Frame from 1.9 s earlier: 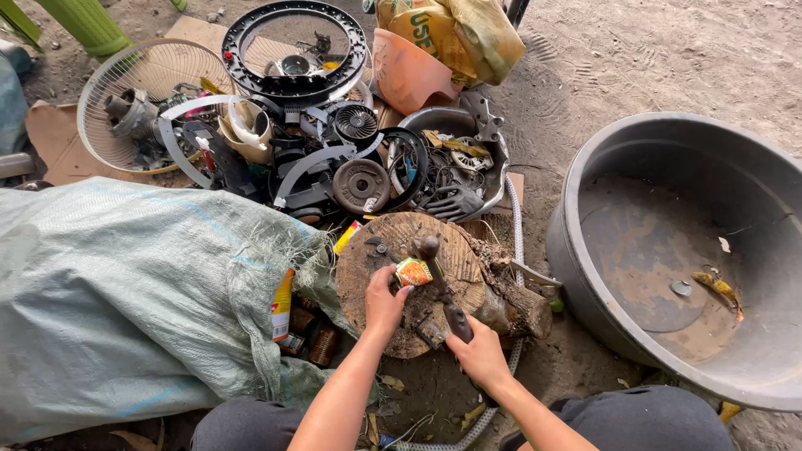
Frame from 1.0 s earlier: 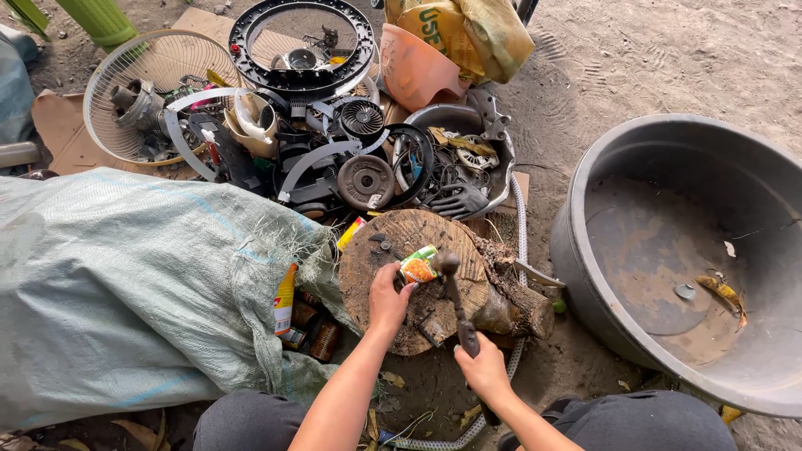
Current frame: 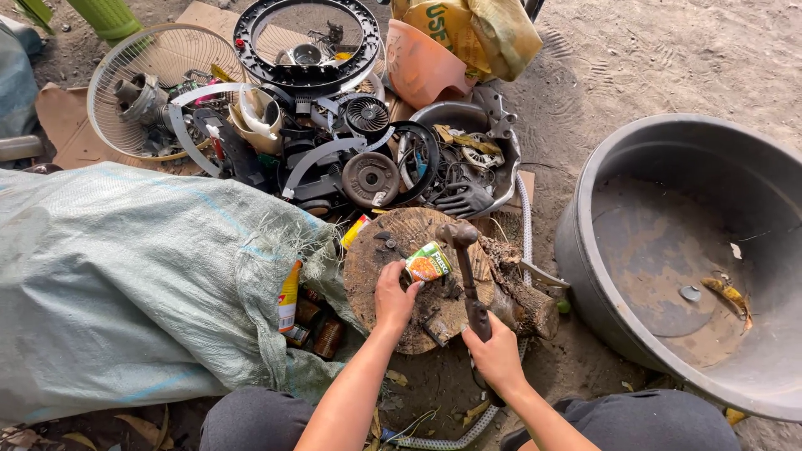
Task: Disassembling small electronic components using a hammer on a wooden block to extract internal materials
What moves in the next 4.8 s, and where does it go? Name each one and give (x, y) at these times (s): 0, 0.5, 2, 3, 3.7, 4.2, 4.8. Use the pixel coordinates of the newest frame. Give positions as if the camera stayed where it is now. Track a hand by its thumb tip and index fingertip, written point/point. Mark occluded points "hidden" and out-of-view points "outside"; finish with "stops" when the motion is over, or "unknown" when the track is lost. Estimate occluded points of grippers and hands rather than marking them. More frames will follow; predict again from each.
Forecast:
ball-peen hammer: (474, 304) (471, 303) (466, 313) (470, 313) (459, 314) (457, 313) (471, 306)
green and orange labelled can: (427, 263) (427, 263) (415, 265) (415, 271) (415, 272) (414, 272) (420, 268)
left hand: (416, 285)/(402, 264) (418, 284)/(403, 264) (433, 287)/(404, 260) (410, 293)/(409, 265) (412, 287)/(412, 271) stops

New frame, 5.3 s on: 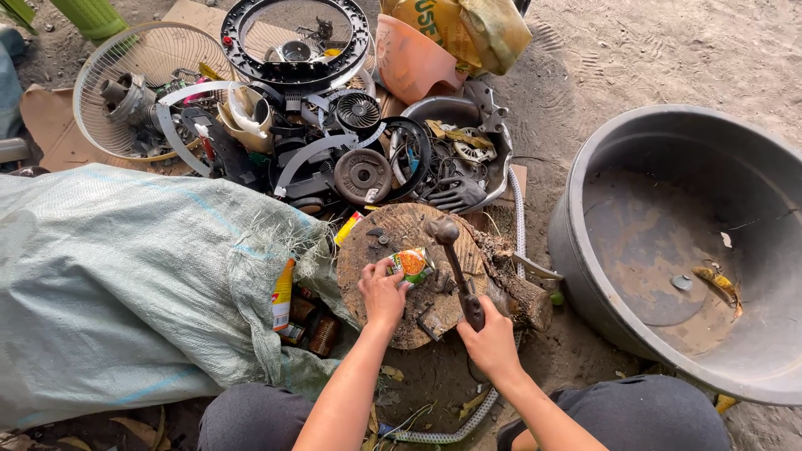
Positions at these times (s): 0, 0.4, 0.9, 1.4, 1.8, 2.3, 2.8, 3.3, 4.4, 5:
ball-peen hammer: (467, 297) (451, 309) (441, 318) (460, 302) (455, 308) (478, 308) (476, 307) (452, 313) (459, 297) (461, 299)
left hand: (407, 284)/(405, 276) (404, 285)/(404, 275) (403, 285)/(405, 282) (405, 283)/(404, 275) (388, 288)/(404, 267) (421, 282)/(417, 267) (399, 270)/(382, 266) (399, 271)/(396, 269) (401, 273)/(400, 282) (400, 273)/(401, 283)
right hand: (463, 322)/(469, 322) (455, 337)/(458, 325) (453, 347)/(455, 338) (462, 328)/(465, 321) (456, 335)/(460, 333) (476, 334)/(477, 334) (476, 336)/(480, 333) (453, 341)/(456, 341) (454, 321)/(458, 325) (460, 326)/(463, 325)

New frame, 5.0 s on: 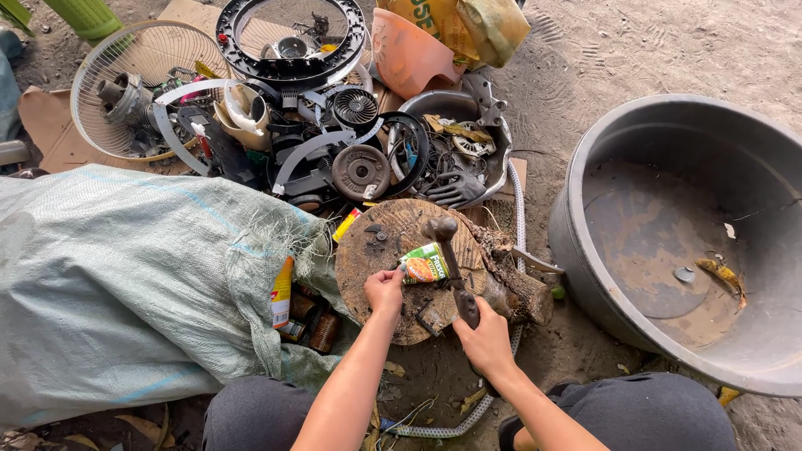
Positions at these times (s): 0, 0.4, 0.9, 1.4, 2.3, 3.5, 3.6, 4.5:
ball-peen hammer: (461, 294) (452, 310) (475, 299) (469, 304) (463, 308) (463, 306) (463, 301) (458, 310)
left hand: (400, 269)/(401, 279) (404, 271)/(398, 273) (415, 282)/(400, 256) (420, 286)/(390, 257) (401, 278)/(398, 263) (403, 276)/(402, 267) (403, 276)/(402, 266) (431, 284)/(401, 259)
right hand: (461, 322)/(463, 321) (456, 335)/(462, 333) (465, 324)/(468, 325) (465, 329)/(465, 326) (463, 338)/(468, 337) (460, 330)/(461, 329) (461, 327)/(464, 326) (452, 329)/(453, 329)

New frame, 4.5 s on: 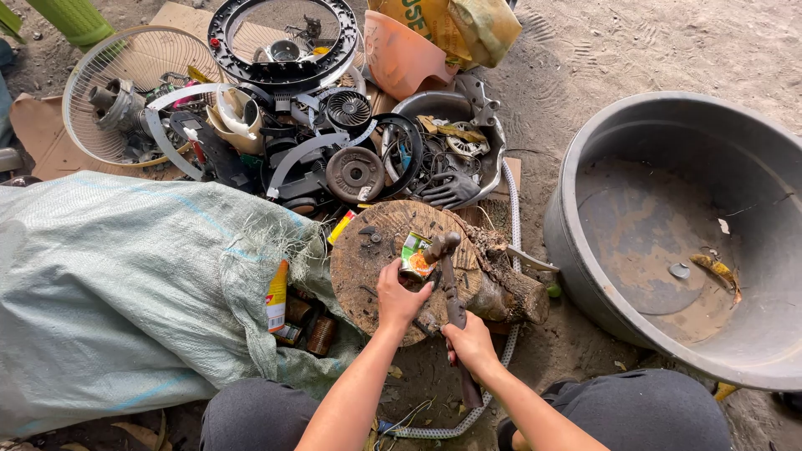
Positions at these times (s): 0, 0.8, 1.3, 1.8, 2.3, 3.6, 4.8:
ball-peen hammer: (455, 311) (453, 307) (453, 308) (463, 294) (455, 291) (465, 291) (456, 296)
left hand: (428, 285)/(398, 261) (409, 279)/(398, 255) stops
right hand: (449, 330)/(450, 330) (453, 334)/(455, 332) (452, 332)/(455, 332) (460, 314)/(462, 313) (452, 316)/(456, 314) (463, 315)/(465, 311) (453, 320)/(455, 315)

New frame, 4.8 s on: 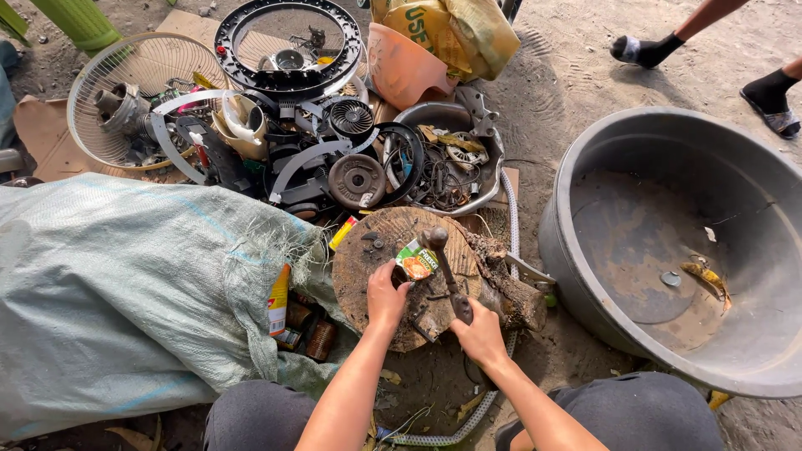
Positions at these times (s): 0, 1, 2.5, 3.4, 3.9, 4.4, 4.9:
ball-peen hammer: (457, 298) (438, 282) (424, 291) stops
green and orange labelled can: (416, 261) (389, 258) (439, 272) (563, 270) (595, 280) stops
left hand: (409, 286)/(393, 263) (388, 283)/(368, 265) (430, 303)/(422, 267) (570, 284)/(574, 247) (547, 286)/(554, 242) (514, 289)/(523, 259) (321, 346)/(314, 323)
right hand: (452, 324)/(454, 319) (441, 310)/(452, 293) (458, 278)/(459, 271) (603, 285)/(600, 279) (602, 298)/(622, 276) (564, 315)/(566, 300) (481, 352)/(483, 340)

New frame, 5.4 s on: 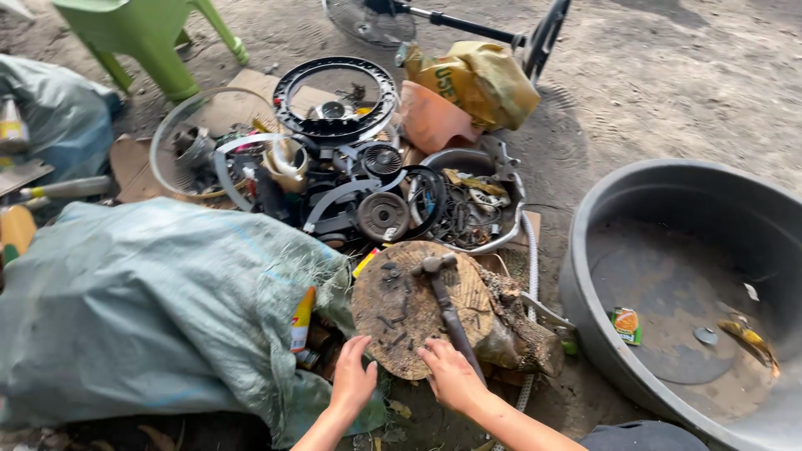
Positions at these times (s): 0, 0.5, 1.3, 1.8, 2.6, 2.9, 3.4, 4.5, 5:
rusty brown tin can: (339, 364) (339, 364) (339, 364) (339, 364) (325, 372) (312, 368) (372, 295) (413, 313) (417, 304)
left hand: (371, 365)/(369, 340) (339, 372)/(332, 360) (335, 372)/(329, 373) (336, 379)/(329, 400) (328, 389)/(331, 408) (312, 398)/(323, 407) (368, 306)/(364, 307) (415, 334)/(406, 299) (421, 326)/(414, 290)
right hand: (432, 374)/(421, 349) (436, 368)/(421, 339) (363, 395)/(347, 374) (349, 385)/(348, 358) (340, 384)/(341, 359) (326, 366)/(313, 350) (406, 319)/(398, 286) (456, 307)/(453, 304) (463, 303)/(456, 302)

